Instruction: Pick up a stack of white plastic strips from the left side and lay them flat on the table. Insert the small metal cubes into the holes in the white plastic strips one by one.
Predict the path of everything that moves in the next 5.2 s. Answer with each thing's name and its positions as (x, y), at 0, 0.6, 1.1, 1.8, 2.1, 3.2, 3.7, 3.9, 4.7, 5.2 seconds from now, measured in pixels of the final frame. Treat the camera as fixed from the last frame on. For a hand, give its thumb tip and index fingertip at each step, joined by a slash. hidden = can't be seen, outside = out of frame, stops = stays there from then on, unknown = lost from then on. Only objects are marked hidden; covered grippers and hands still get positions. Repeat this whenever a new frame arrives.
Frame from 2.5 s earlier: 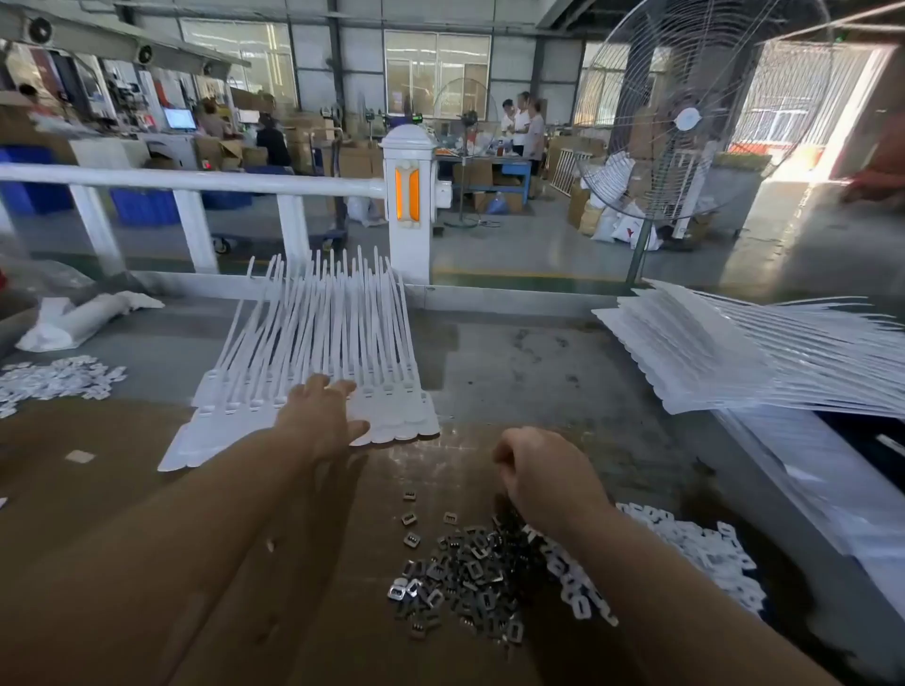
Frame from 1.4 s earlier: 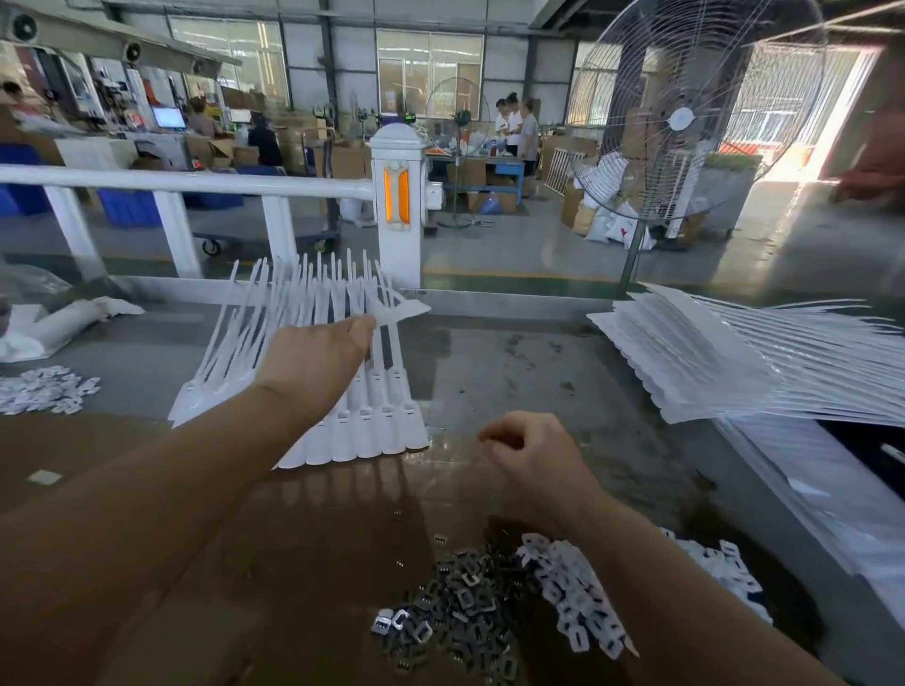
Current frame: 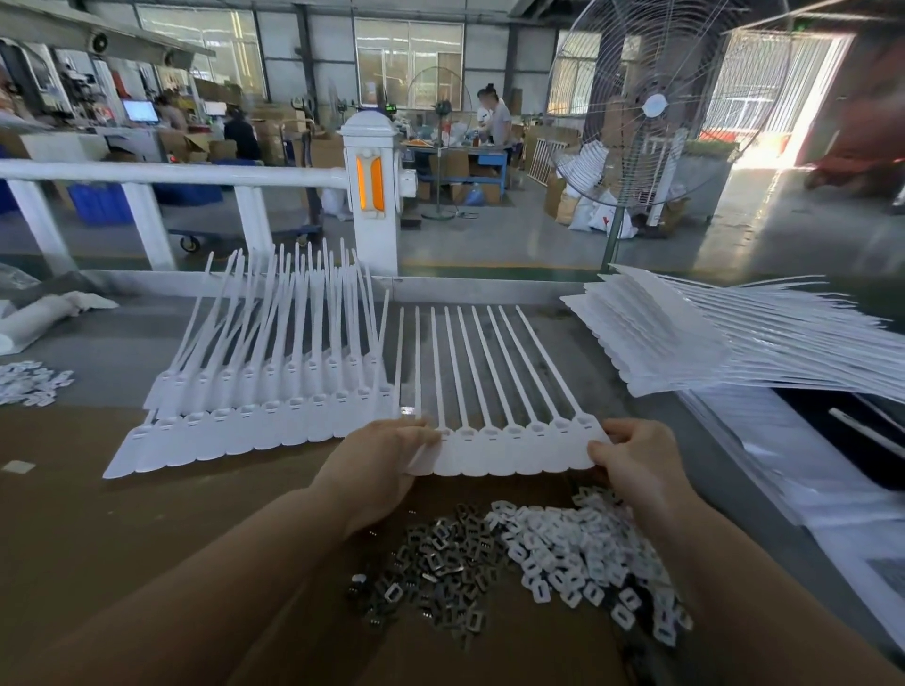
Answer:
comb-like sheet of white plastic seal strips: (484, 406) (485, 419) (482, 421) (485, 426) (485, 428) (472, 431) (484, 431) stops
left hand: (414, 456)/(446, 416) (423, 467)/(435, 431) (424, 467)/(432, 419) (427, 471)/(434, 425) (426, 472)/(436, 428) (394, 456)/(391, 424) (405, 465)/(402, 430) (406, 466)/(407, 438) (436, 478)/(447, 462) (429, 469)/(436, 465)
right hand: (593, 447)/(580, 429) (581, 458)/(589, 441) (576, 473)/(592, 453) (583, 478)/(597, 458) (584, 478)/(598, 466) (450, 481)/(436, 477) (425, 516)/(420, 508) (430, 515)/(434, 511) (447, 473)/(438, 466) (453, 469)/(442, 466)

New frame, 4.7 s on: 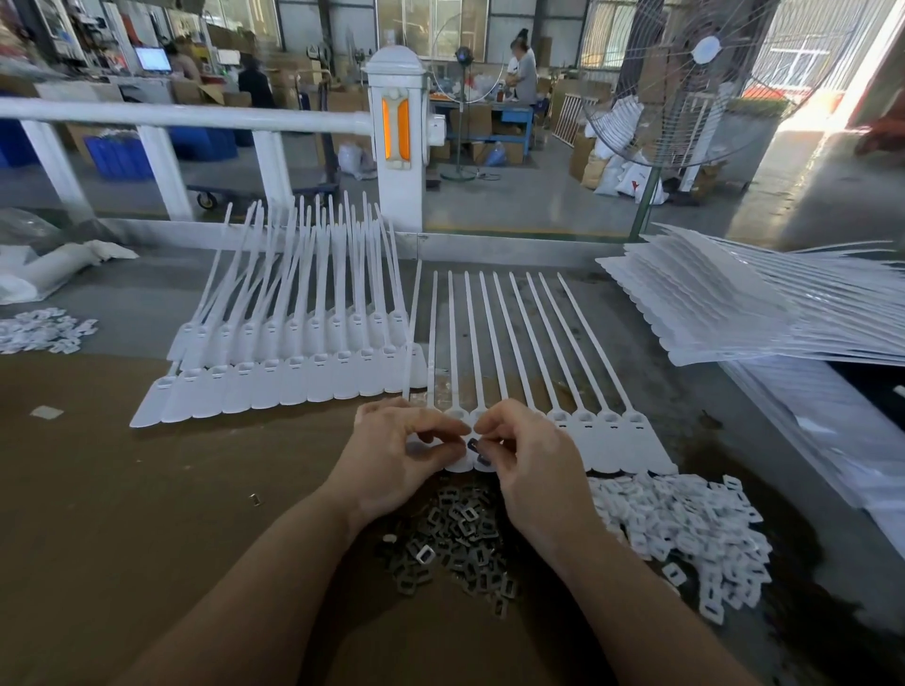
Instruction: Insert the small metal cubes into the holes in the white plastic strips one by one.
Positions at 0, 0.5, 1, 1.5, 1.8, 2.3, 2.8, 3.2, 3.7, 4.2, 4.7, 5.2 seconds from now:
small metal insert: (471, 444) (462, 435) (464, 441) (446, 424) (433, 413) (443, 424) (458, 439) (461, 448) (467, 449) (469, 451) (410, 404) (406, 414)
left hand: (467, 441)/(480, 424) (460, 431)/(469, 427) (463, 437)/(473, 430) (447, 425)/(459, 419) (430, 411)/(441, 402) (444, 428)/(451, 419) (456, 434)/(460, 422) (460, 438)/(467, 443) (465, 438)/(478, 439) (467, 444)/(475, 446) (405, 396)/(413, 394) (412, 406)/(412, 405)
right hand: (478, 436)/(470, 428) (486, 433)/(474, 429) (471, 440)/(466, 440) (498, 449)/(484, 438) (504, 457)/(493, 452) (507, 464)/(495, 457) (521, 461)/(487, 441) (518, 462)/(494, 457) (482, 443)/(465, 425) (481, 437)/(471, 424) (493, 432)/(479, 418) (497, 435)/(482, 419)

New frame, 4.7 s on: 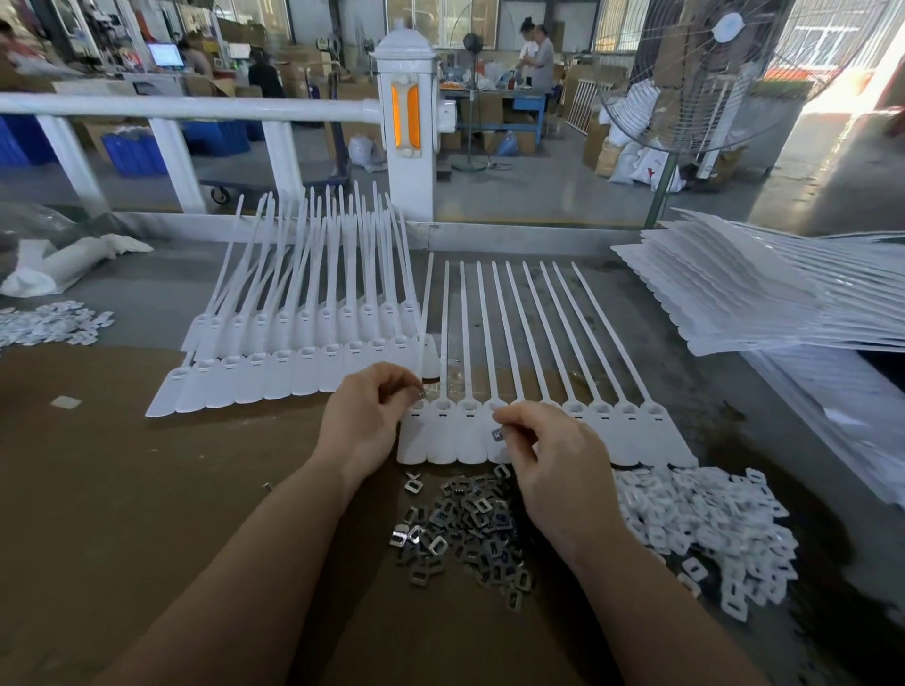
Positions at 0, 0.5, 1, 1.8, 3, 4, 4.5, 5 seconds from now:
small metal insert: (499, 434) (501, 436) (502, 429) (439, 400) hidden hidden hidden hidden
left hand: (417, 386)/(424, 385) (423, 397)/(423, 396) (495, 424)/(502, 423) (437, 384)/(441, 386) (509, 471)/(527, 465) (465, 385)/(473, 383) (475, 395)/(480, 394) (516, 425)/(524, 413)
right hand: (506, 423)/(491, 409) (509, 426)/(495, 410) (510, 421)/(498, 409) (506, 419)/(493, 407) (530, 406)/(517, 397) (531, 408)/(518, 397) (523, 419)/(511, 405) (549, 392)/(529, 388)

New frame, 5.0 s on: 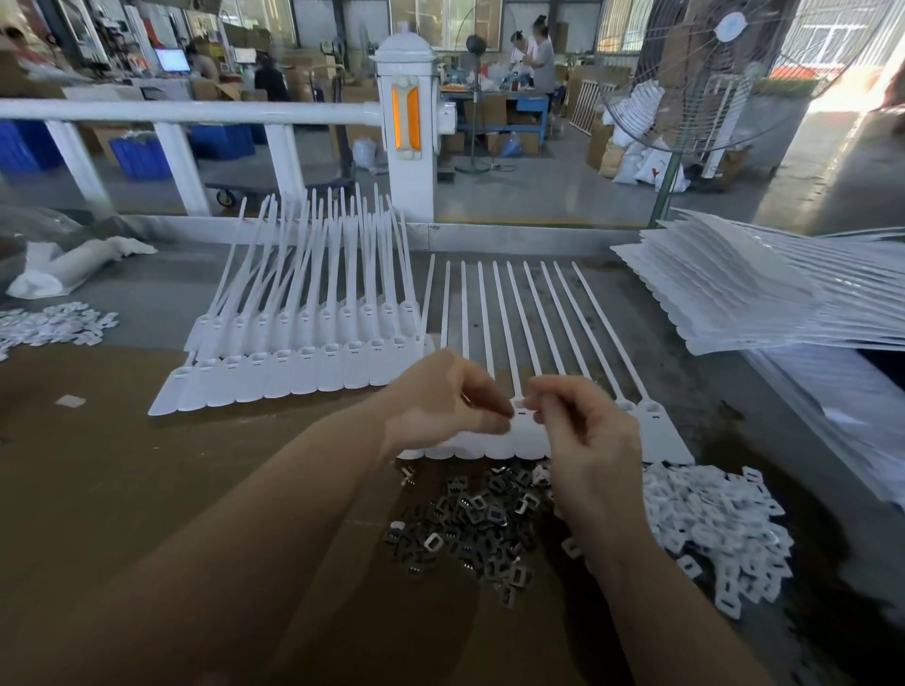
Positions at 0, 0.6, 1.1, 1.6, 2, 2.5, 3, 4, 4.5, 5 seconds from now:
small metal insert: hidden (411, 481) (411, 481) (412, 471) (468, 401) (493, 400) (495, 400) (493, 401) (485, 410) (485, 410)
left hand: (511, 423)/(520, 411) (603, 522)/(615, 420) (411, 448)/(440, 450) (418, 450)/(430, 453) (457, 389)/(472, 394) (492, 382)/(494, 390) (496, 393)/(489, 390) (453, 377)/(487, 386) (400, 375)/(400, 359) (412, 376)/(411, 367)
right hand: (544, 391)/(524, 386) (617, 370)/(591, 358) (561, 384)/(548, 374) (559, 387)/(546, 381) (533, 416)/(517, 408) (527, 425)/(513, 422) (539, 417)/(524, 408) (542, 416)/(528, 409) (545, 426)/(531, 413) (551, 435)/(534, 419)

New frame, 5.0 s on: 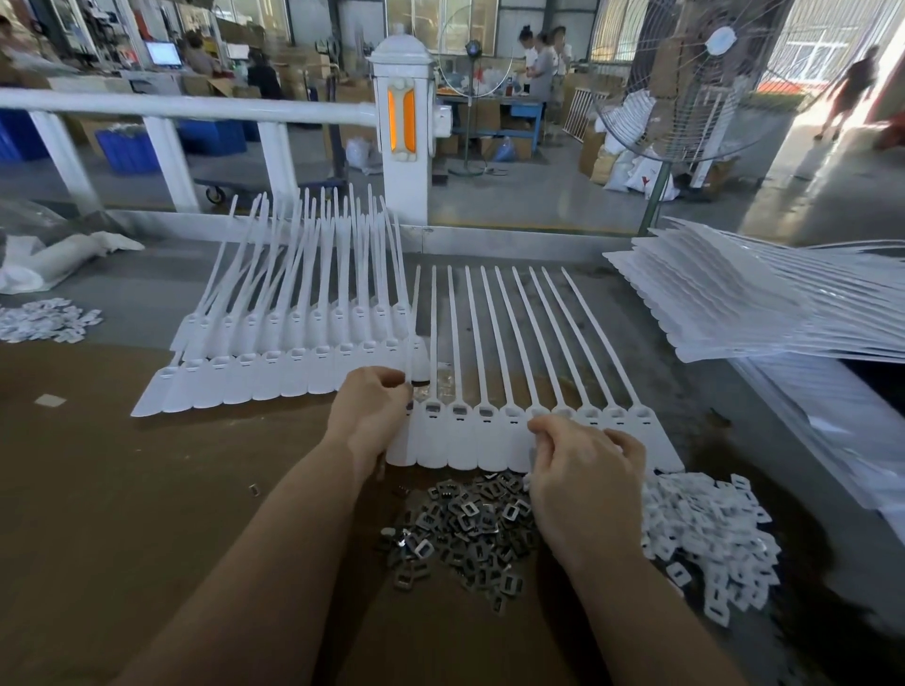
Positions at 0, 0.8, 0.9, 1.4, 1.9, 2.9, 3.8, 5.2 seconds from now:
small metal insert: hidden hidden hidden hidden (448, 490) (499, 416) stops
small metal insert: hidden hidden hidden hidden hidden hidden (487, 485) (521, 421)
left hand: (404, 380)/(403, 370) (396, 385)/(394, 369) (396, 385)/(394, 368) (398, 386)/(394, 367) (400, 386)/(395, 367) (386, 384)/(393, 364) stops
right hand: (543, 441)/(526, 424) (507, 449)/(495, 446) (504, 452)/(493, 447) (452, 462)/(441, 457) (444, 471)/(446, 474) (499, 404)/(494, 411) (475, 484)/(477, 473) (520, 419)/(512, 414)

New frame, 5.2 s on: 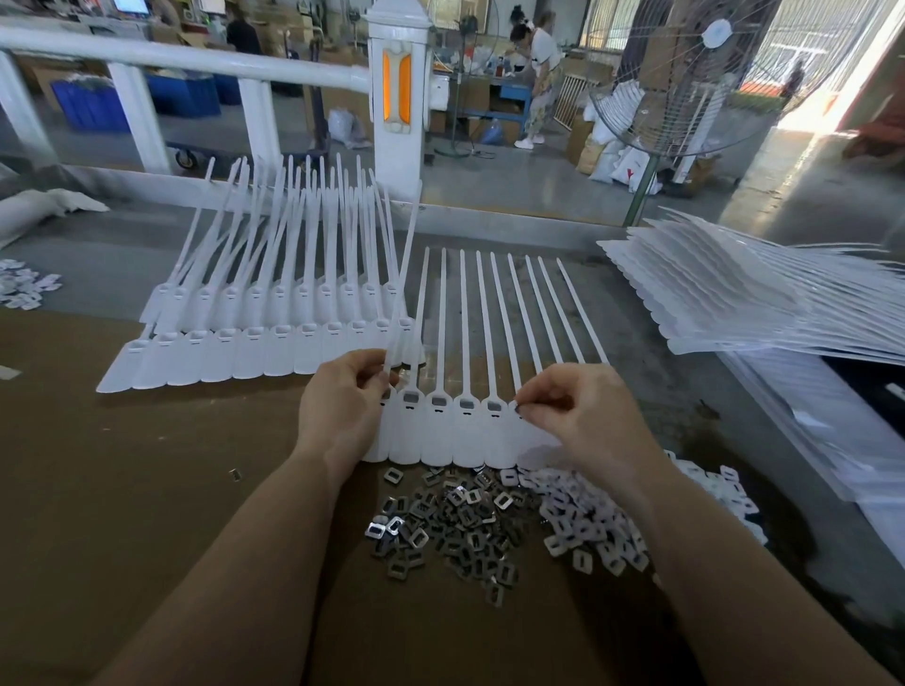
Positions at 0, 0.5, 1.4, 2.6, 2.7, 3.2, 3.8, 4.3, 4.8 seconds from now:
small metal insert: (518, 407) (505, 444) (517, 439) (521, 408) (521, 408) (522, 408) (523, 407) hidden hidden
right hand: (516, 406)/(509, 400) (501, 439)/(491, 433) (520, 431)/(506, 437) (530, 396)/(514, 396) (516, 417)/(503, 414) (507, 438)/(500, 444) (566, 412)/(517, 393) (505, 434)/(503, 432) (503, 439)/(499, 443)

